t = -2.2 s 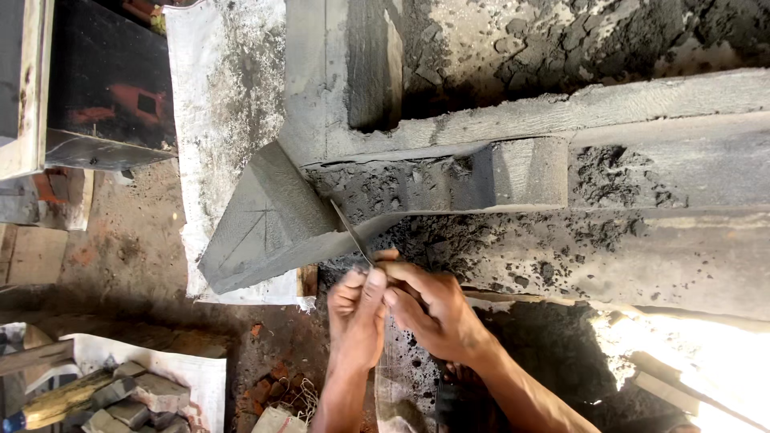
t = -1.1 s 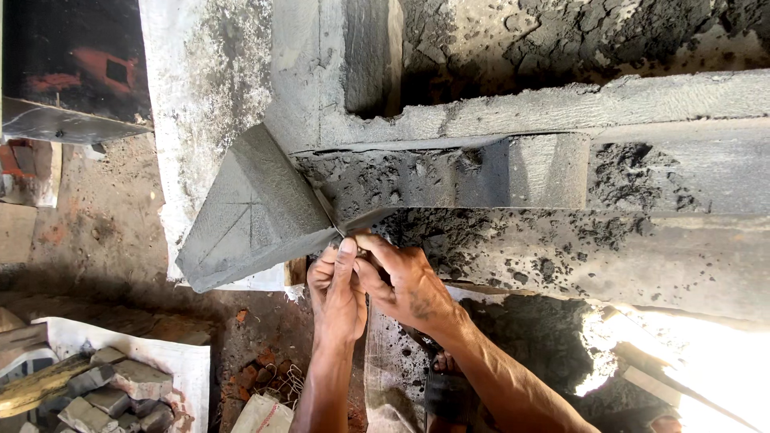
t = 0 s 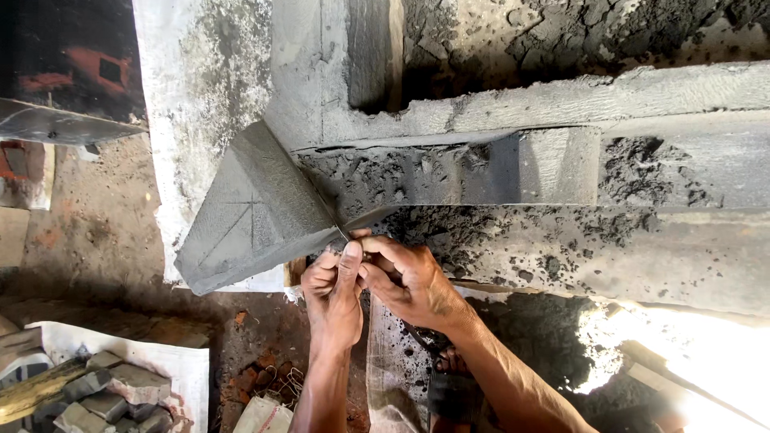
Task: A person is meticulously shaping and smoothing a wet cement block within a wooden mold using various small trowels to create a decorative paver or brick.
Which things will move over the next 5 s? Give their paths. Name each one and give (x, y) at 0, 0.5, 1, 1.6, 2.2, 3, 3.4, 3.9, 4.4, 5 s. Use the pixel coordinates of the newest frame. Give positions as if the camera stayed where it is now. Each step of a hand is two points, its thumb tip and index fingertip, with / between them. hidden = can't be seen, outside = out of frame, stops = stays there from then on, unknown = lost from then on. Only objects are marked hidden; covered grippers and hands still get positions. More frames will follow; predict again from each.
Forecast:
double-ended metal carving blade: (371, 262) (419, 325) (372, 261) (426, 338) (378, 255) (380, 282) (372, 260) (384, 265) (407, 282) (393, 262)
left hand: (355, 250)/(365, 236) (357, 254)/(391, 258) (354, 247)/(370, 242) (381, 258)/(403, 261) (362, 236)/(377, 228) (365, 257)/(391, 246) (361, 227)/(383, 238) (375, 226)/(395, 240) (398, 254)/(422, 254) (383, 227)/(405, 229)
right hand: (362, 268)/(352, 242) (423, 333)/(403, 315) (361, 265)/(349, 248) (422, 352)/(417, 331) (363, 261)/(357, 235) (380, 294)/(375, 280) (370, 262)/(366, 246) (391, 256)/(385, 246) (405, 283)/(402, 263) (388, 263)/(386, 249)

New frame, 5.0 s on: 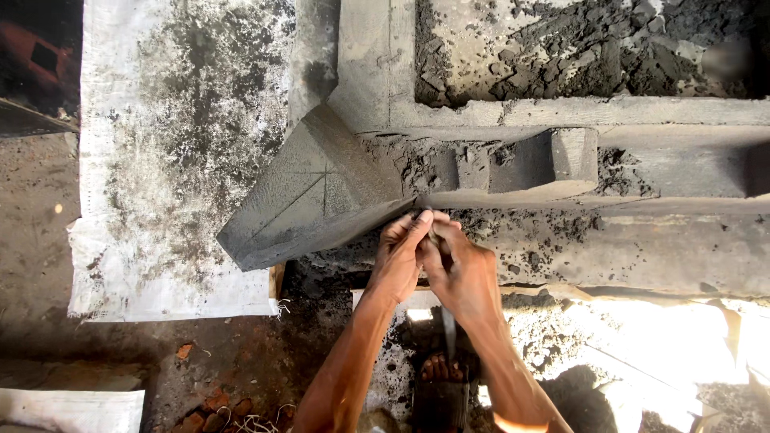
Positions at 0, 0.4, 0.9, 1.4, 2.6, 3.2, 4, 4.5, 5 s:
double-ended metal carving blade: (438, 247) (457, 252) (438, 239) (447, 250) (431, 235) (453, 257) (434, 251) (441, 296) (451, 250)
left hand: (430, 214)/(447, 218) (457, 225)/(474, 234) (432, 207)/(447, 210) (440, 225)/(454, 225) (435, 208)/(448, 204) (443, 226)/(458, 225) (420, 225)/(438, 223) (435, 234)/(450, 235) (446, 229)/(461, 228)
right hand: (436, 247)/(432, 234) (455, 258)/(455, 244) (429, 239)/(427, 229) (445, 250)/(443, 242) (427, 235)/(424, 226) (452, 258)/(453, 246) (432, 254)/(429, 245) (439, 300)/(433, 285) (452, 254)/(451, 240)

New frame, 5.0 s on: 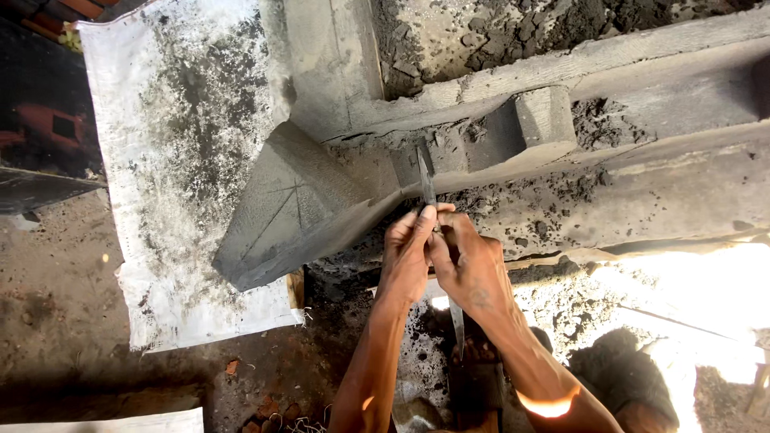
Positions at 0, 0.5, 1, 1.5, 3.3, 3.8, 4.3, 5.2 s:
double-ended metal carving blade: (439, 236) (418, 226) (413, 242) (411, 229) (483, 63) (432, 56) (424, 62) (414, 72)
left hand: (431, 216)/(448, 211) (407, 203)/(423, 200) (403, 221)/(422, 213) (405, 208)/(417, 204) (483, 341)/(481, 347) unknown
right hand: (440, 240)/(436, 226) (417, 232)/(416, 221) (412, 248)/(405, 238) (404, 232)/(398, 226) (443, 74)/(436, 99) (397, 72)/(396, 97) (386, 71)/(396, 110) (381, 82)/(385, 100)

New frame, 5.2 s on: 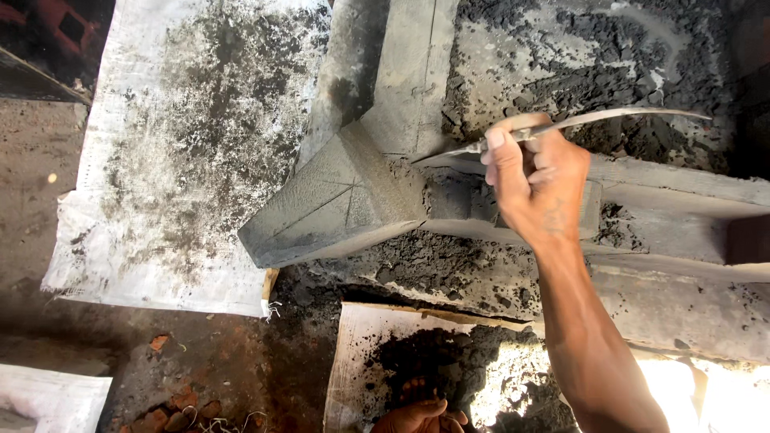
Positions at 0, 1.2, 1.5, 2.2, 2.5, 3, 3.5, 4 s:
double-ended metal carving blade: (532, 131) (548, 135) (542, 137) (527, 136) (526, 137) (558, 138) (598, 142) (641, 145)
right hand: (501, 128)/(489, 142) (525, 130)/(515, 141) (512, 132)/(498, 147) (500, 134)/(495, 154) (500, 134)/(496, 157) (531, 135)/(528, 151) (569, 133)/(558, 152) (609, 133)/(591, 157)

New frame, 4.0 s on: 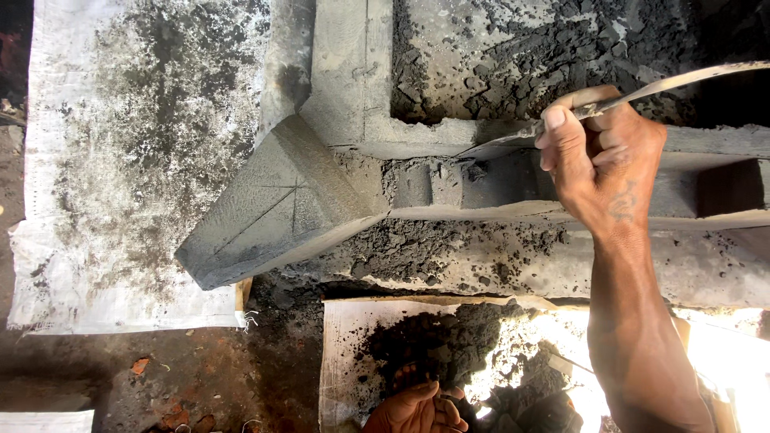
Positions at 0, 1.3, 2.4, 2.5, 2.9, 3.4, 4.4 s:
double-ended metal carving blade: (592, 109) (678, 95) (459, 375) (459, 378) (438, 268) (440, 260) (435, 253)
left hand: (435, 383)/(461, 396) (434, 381)/(463, 394) (436, 299)/(439, 323) (397, 250)/(421, 268) (445, 230)/(449, 243) (441, 226)/(450, 230) (427, 221)/(436, 215)
right hand: (557, 99)/(543, 127) (641, 89)/(621, 118) (455, 391)/(447, 348) (461, 380)/(450, 352) (433, 278)/(440, 250) (432, 268)/(437, 238) (433, 256)/(433, 229)

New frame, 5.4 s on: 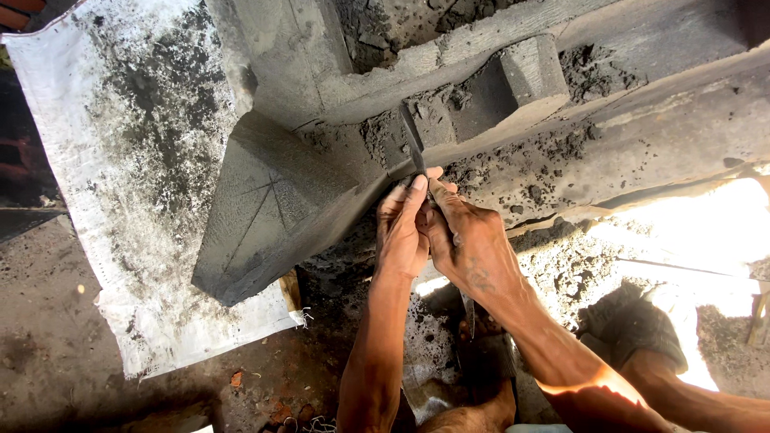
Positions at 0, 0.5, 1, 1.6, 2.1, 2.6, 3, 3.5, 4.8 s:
double-ended metal carving blade: (436, 207) (453, 256) (445, 211) (458, 250) (423, 213) (454, 269) (422, 210) (454, 259) (400, 229)
left hand: (420, 181)/(435, 171) (403, 190)/(428, 189) (433, 186)/(447, 177) (406, 191)/(434, 189) (409, 186)/(425, 179) (408, 206)/(440, 214) (412, 191)/(427, 178) (402, 205)/(434, 201) (382, 215)/(393, 195)
right hand: (437, 218)/(426, 183) (449, 261)/(438, 237) (450, 223)/(442, 192) (461, 263)/(450, 247) (427, 224)/(416, 197) (463, 284)/(447, 264) (428, 223)/(419, 197) (461, 273)/(450, 255) (402, 234)/(386, 213)

